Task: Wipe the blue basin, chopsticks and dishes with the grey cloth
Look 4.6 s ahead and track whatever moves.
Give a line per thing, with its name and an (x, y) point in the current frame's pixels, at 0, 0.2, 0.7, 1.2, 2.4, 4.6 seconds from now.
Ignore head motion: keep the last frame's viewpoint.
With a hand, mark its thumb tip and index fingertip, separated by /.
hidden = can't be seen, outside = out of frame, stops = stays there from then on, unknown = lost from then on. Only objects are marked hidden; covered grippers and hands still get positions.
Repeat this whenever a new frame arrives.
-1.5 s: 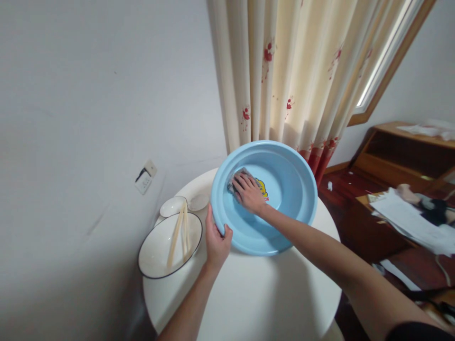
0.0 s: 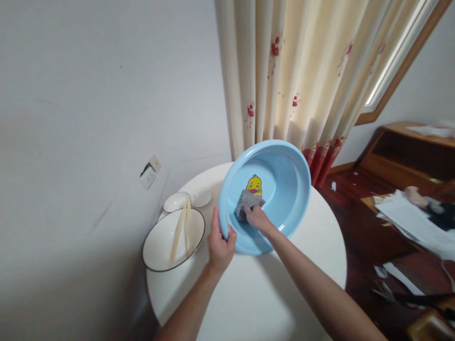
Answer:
light blue plastic basin with duck print: (264, 196) (264, 195) (263, 196) hidden (262, 195) (275, 202)
grey cloth: hidden (259, 197) (259, 201) (259, 171) (260, 198) (273, 213)

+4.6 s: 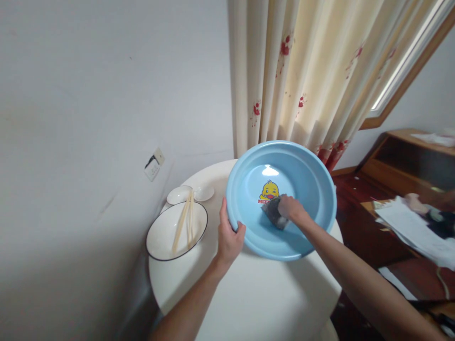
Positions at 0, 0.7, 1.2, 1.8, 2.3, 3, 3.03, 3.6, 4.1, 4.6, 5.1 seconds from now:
light blue plastic basin with duck print: (281, 200) (277, 199) (275, 198) (273, 197) (274, 198) (269, 194) (268, 193) (266, 185) (259, 179) (257, 169) (260, 170)
grey cloth: (276, 211) (254, 183) (264, 183) (257, 191) (266, 192) (290, 185) (293, 185) (257, 227) (263, 211) (255, 206) (253, 205)
left hand: (241, 223)/(223, 200) (238, 221)/(220, 200) (236, 220)/(217, 200) (236, 219)/(216, 199) (236, 220)/(216, 200) (232, 219)/(212, 201) (232, 218)/(211, 200) (233, 205)/(214, 189) (236, 202)/(219, 196) (241, 205)/(234, 203) (240, 206)/(234, 204)
right hand: (280, 203)/(280, 201) (250, 198)/(244, 187) (257, 196)/(255, 183) (257, 198)/(250, 193) (268, 194)/(267, 188) (291, 183)/(287, 181) (295, 183)/(291, 181) (257, 238)/(255, 220) (253, 219)/(250, 213) (249, 214)/(244, 206) (255, 215)/(246, 205)

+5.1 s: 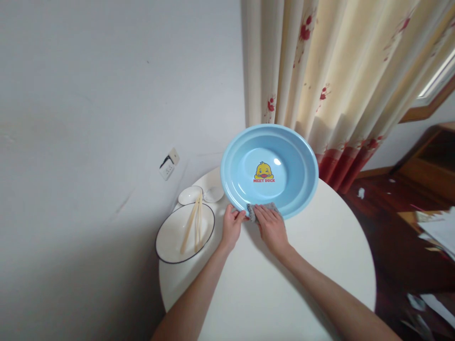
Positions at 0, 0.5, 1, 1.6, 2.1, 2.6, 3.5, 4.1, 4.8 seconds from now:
light blue plastic basin with duck print: (269, 172) (267, 172) (270, 173) (261, 172) (263, 172) (260, 172) (264, 172) (261, 173) (266, 173)
grey cloth: (261, 210) (268, 211) (264, 211) (273, 210) (263, 212) (270, 209) (262, 212) stops
left hand: (246, 210)/(241, 208) (244, 209)/(240, 207) (253, 215)/(251, 210) (246, 211)/(242, 209) (248, 213)/(246, 211) (238, 207)/(237, 205) (248, 213)/(247, 211) (235, 207)/(236, 210) (248, 213)/(249, 212)
right hand: (263, 222)/(253, 210) (269, 221)/(260, 211) (260, 223)/(253, 208) (273, 219)/(264, 210) (259, 223)/(253, 208) (270, 219)/(261, 209) (261, 223)/(252, 209) (268, 221)/(259, 211) (263, 222)/(254, 209)

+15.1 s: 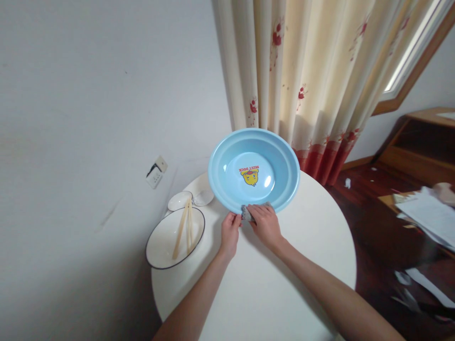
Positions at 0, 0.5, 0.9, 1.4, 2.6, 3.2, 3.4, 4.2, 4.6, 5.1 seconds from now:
left hand: (242, 214)/(243, 213) (230, 210)/(233, 212) (241, 214)/(243, 214) (227, 209)/(228, 210) (229, 209)/(229, 210) (241, 214)/(242, 213) (236, 212)/(237, 212) (240, 213)/(241, 214) (239, 213)/(240, 214) (234, 212)/(236, 214)

